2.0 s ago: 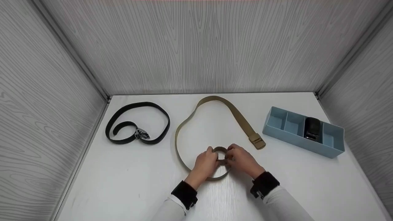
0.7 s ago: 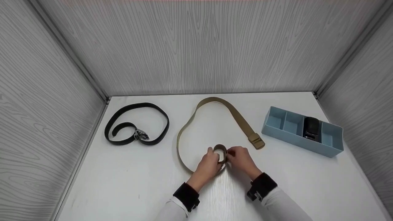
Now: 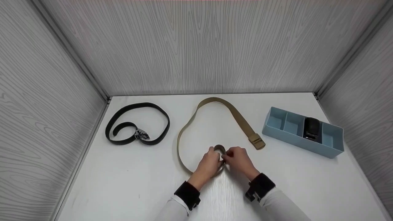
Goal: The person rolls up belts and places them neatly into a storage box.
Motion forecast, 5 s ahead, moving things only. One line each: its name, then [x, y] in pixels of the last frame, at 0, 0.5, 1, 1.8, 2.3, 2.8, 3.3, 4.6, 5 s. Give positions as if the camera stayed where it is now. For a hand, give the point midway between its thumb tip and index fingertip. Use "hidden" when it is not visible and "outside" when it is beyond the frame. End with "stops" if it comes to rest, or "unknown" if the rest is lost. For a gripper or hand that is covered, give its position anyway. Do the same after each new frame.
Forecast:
tan canvas belt: [219, 148] [221, 150] [219, 153] [219, 156] [217, 154] [215, 154] [205, 150] [210, 150] [210, 151]
left hand: [218, 158] [216, 155] [214, 153] [211, 155] [205, 155] [201, 155] [191, 152] [200, 153] [201, 152]
right hand: [222, 153] [226, 151] [221, 151] [220, 155] [254, 138] [260, 138] [278, 147] [211, 149] [213, 152]

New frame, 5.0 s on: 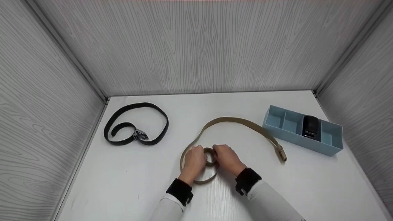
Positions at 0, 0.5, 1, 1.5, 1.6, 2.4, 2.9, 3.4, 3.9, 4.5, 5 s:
tan canvas belt: [209, 150] [211, 151] [212, 154] [213, 154] [213, 154] stops
left hand: [200, 152] [201, 152] [203, 153] [203, 154] [204, 154] [205, 155] stops
right hand: [212, 151] [214, 152] [213, 154] [215, 154] [214, 154] [216, 155] stops

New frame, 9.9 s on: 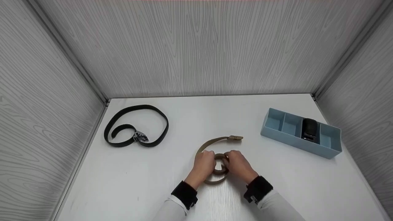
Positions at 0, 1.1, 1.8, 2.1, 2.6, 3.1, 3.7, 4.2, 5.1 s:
left hand: [209, 157] [210, 157] [210, 157] [211, 158] [211, 157] [210, 157] [210, 156] [210, 156] [214, 150]
right hand: [221, 158] [219, 155] [220, 155] [223, 159] [223, 160] [221, 159] [221, 156] [222, 156] [218, 149]

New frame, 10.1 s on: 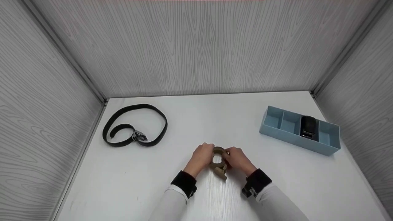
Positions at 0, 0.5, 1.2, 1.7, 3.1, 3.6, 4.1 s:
tan canvas belt: [219, 161] [218, 152] [220, 145] [222, 146] [269, 127] [292, 117] [288, 119]
left hand: [208, 150] [209, 143] [209, 136] [211, 136] [195, 153] [190, 154] [189, 155]
right hand: [220, 153] [221, 143] [220, 140] [222, 142] [271, 119] [293, 108] [287, 114]

